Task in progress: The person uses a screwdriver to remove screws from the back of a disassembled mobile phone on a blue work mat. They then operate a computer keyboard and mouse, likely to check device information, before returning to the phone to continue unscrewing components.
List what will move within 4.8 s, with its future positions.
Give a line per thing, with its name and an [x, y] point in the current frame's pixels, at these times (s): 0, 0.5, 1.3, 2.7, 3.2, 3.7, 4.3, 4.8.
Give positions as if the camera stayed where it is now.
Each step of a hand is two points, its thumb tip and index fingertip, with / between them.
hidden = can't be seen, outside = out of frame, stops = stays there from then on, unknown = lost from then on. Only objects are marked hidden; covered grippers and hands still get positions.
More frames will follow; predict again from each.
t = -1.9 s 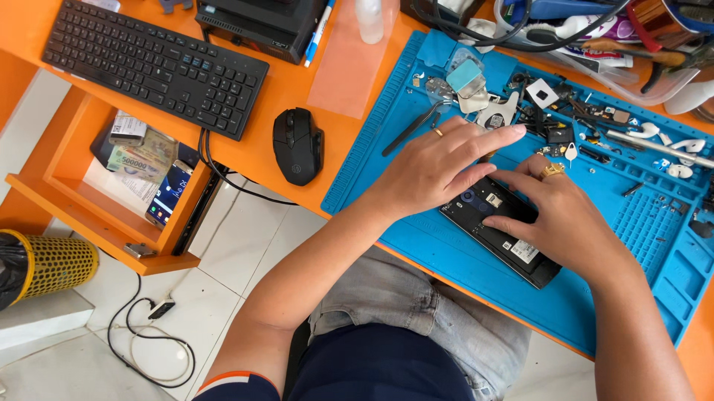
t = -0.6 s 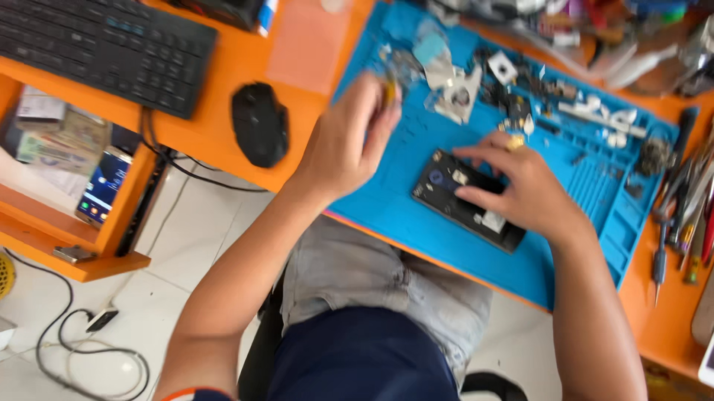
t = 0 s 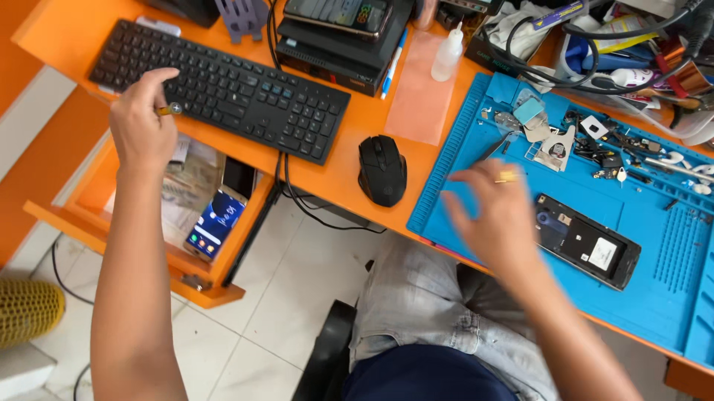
yellow precision screwdriver: [167, 110] [138, 89] [141, 83] [140, 87] stops
left hand: [147, 112]/[174, 73] [121, 87]/[154, 50] [125, 76]/[147, 46] [122, 83]/[145, 53] [122, 86]/[146, 54] [123, 84]/[147, 52] [120, 102]/[145, 74] [120, 96]/[144, 76]
right hand: [446, 192]/[451, 178] [361, 171]/[364, 145] [367, 176]/[368, 150] [361, 176]/[365, 151] [365, 176]/[367, 152] [365, 176]/[368, 152] [230, 151]/[231, 117] [349, 166]/[352, 145]

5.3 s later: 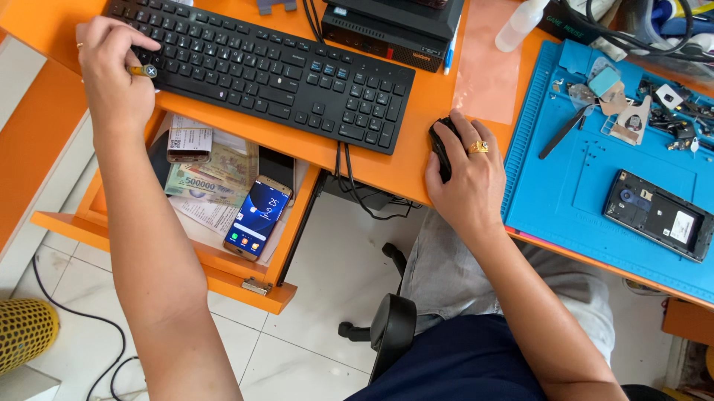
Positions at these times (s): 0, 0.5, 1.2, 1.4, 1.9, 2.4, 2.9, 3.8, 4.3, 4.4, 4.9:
yellow precision screwdriver: [142, 70] [142, 72] [147, 75] [150, 75] [129, 78] [139, 72] [145, 69] [130, 72] [135, 74] stops
left hand: [115, 83]/[153, 52] [115, 83]/[153, 55] [120, 85]/[152, 60] [124, 82]/[150, 58] [112, 62]/[156, 68] [118, 71]/[151, 52] [113, 76]/[156, 34] [112, 85]/[145, 67] [114, 71]/[146, 66] [115, 73]/[147, 61] [113, 78]/[148, 61]
right hand: [435, 151]/[438, 125] [434, 152]/[438, 126] [214, 121]/[223, 72] [202, 103]/[230, 59] [202, 82]/[205, 70] [197, 85]/[209, 51] [201, 82]/[227, 53] [209, 94]/[230, 54] [187, 82]/[193, 61] [187, 81]/[199, 63] [199, 77]/[212, 66]

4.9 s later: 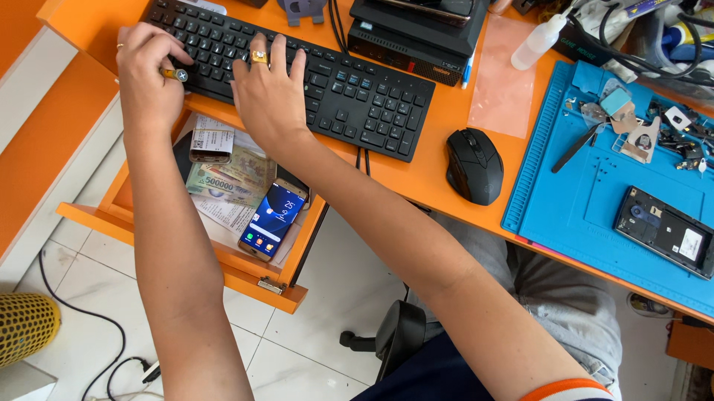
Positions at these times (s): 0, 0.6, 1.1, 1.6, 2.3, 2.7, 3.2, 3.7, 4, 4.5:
left hand: [152, 77]/[187, 63] [151, 73]/[192, 51] [160, 72]/[194, 40] [154, 79]/[193, 44] [157, 74]/[195, 44] [154, 72]/[197, 45] [150, 77]/[188, 50] [147, 73]/[193, 49] [147, 69]/[190, 56] [148, 76]/[188, 54]
right hand: [234, 81]/[247, 71] [231, 87]/[250, 63] [225, 81]/[237, 71] [236, 96]/[272, 66] [233, 86]/[238, 70] [232, 85]/[236, 60] [226, 85]/[235, 56] [239, 74]/[256, 57] [234, 83]/[251, 65] [234, 80]/[266, 57]

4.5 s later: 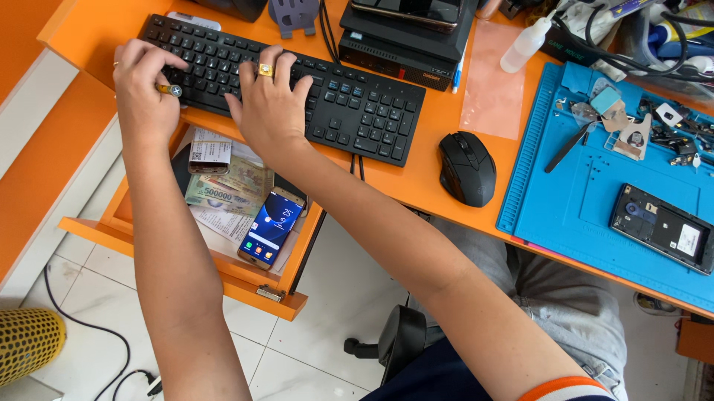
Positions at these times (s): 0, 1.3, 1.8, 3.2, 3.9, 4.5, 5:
left hand: [146, 93]/[184, 69] [158, 96]/[189, 54] [152, 94]/[183, 73] [149, 93]/[187, 65] [150, 87]/[197, 55] stops
right hand: [229, 93]/[259, 70] [233, 97]/[255, 71] [231, 95]/[257, 70] [227, 102]/[228, 77] [233, 91]/[220, 74] [225, 97]/[234, 77] [240, 102]/[275, 64]

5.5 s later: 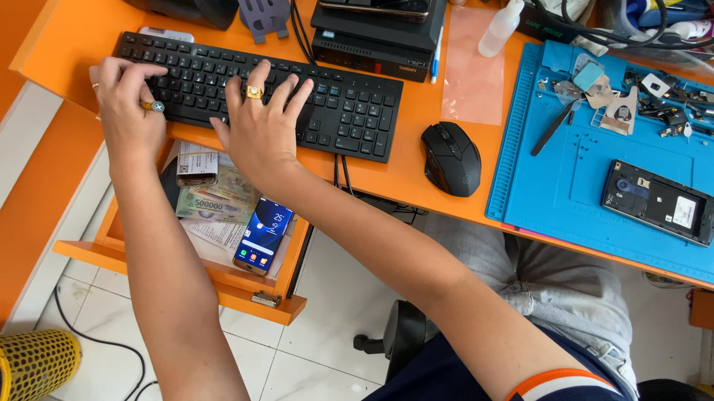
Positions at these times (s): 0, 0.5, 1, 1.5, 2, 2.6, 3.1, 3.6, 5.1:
yellow precision screwdriver: [152, 106] [151, 105] [152, 105] [156, 105] [149, 107] [150, 105] [151, 107] [151, 106] [306, 64]
left hand: [130, 108]/[165, 75] [125, 108]/[160, 76] [128, 106]/[161, 75] [129, 107]/[160, 67] [125, 101]/[168, 64] [125, 110]/[163, 74] [129, 107]/[157, 67] [129, 114]/[156, 71] [324, 62]/[347, 54]
right hand: [212, 118]/[241, 81] [222, 131]/[247, 92] [222, 109]/[207, 103] [191, 104]/[199, 97] [198, 108]/[201, 83] [197, 99]/[206, 65] [190, 108]/[203, 82] [194, 128]/[208, 83] [694, 160]/[696, 141]

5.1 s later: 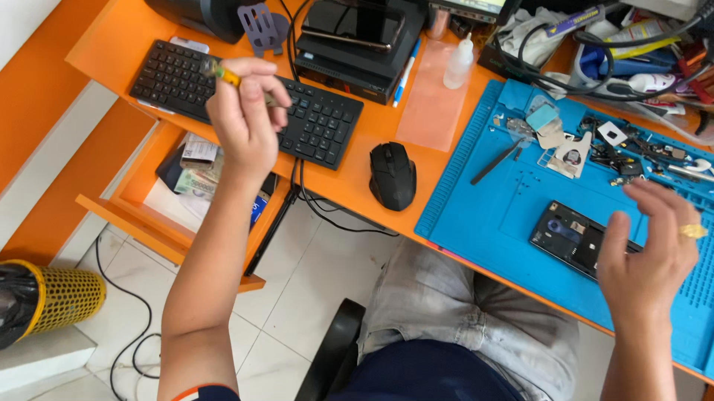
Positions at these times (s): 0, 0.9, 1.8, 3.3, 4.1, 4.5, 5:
yellow precision screwdriver: [234, 80] [539, 170] [560, 161] [563, 165] [567, 174] [558, 177] [568, 179]
left hand: [246, 80]/[274, 75] [558, 190]/[563, 174] [581, 177]/[581, 161] [578, 180]/[560, 137] [580, 192]/[572, 147] [567, 193]/[574, 156] [573, 192]/[592, 161]
right hand: [622, 208]/[626, 190] [650, 181]/[645, 175] [633, 192]/[625, 175] [568, 204]/[577, 196] [564, 204]/[581, 204] [568, 207]/[571, 198] [566, 205]/[564, 197]

